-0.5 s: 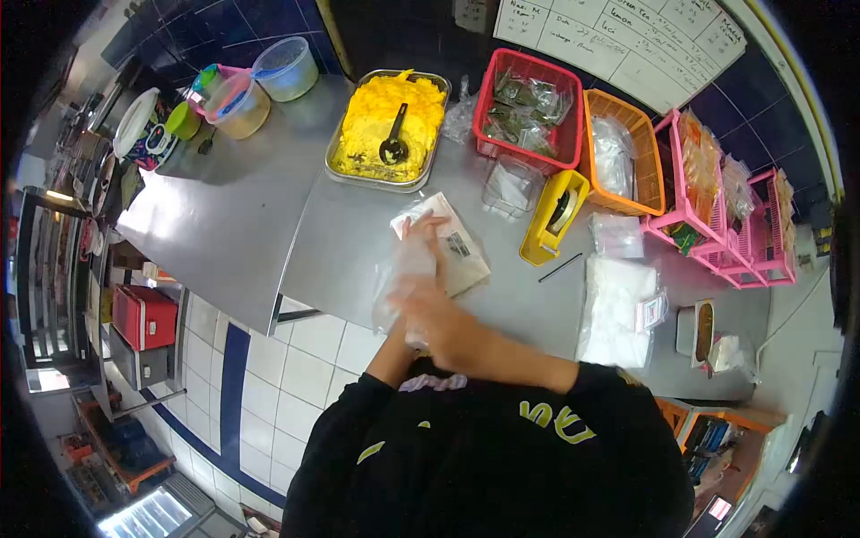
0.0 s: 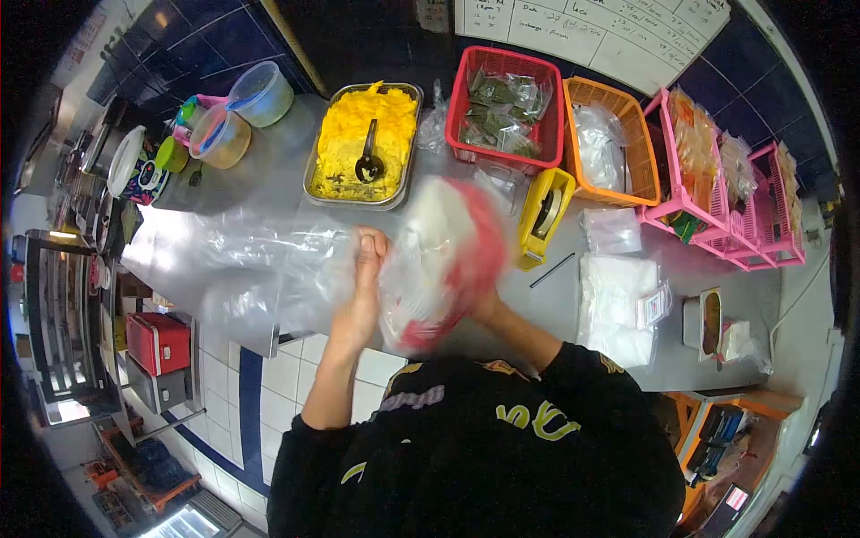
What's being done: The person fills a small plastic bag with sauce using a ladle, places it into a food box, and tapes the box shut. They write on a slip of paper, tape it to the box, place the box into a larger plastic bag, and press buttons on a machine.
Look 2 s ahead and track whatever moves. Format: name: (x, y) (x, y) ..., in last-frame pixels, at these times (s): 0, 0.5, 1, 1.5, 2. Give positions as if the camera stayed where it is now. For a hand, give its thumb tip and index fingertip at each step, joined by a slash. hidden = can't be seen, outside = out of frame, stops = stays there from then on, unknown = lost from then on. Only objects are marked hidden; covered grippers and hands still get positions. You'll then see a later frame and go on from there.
large clear plastic bag: (275, 273) (413, 297) (404, 312) (413, 338) (417, 303)
white paper food box: (414, 281) (404, 295) (416, 290) (390, 291) (372, 309)
left hand: (364, 241)/(380, 251) (387, 283)/(388, 277) (389, 312)/(389, 291) (388, 311)/(391, 298) (387, 297)/(387, 287)
right hand: (437, 276)/(435, 240) (467, 199)/(472, 199) (493, 184)/(492, 181) (415, 285)/(415, 284) (422, 295)/(418, 286)

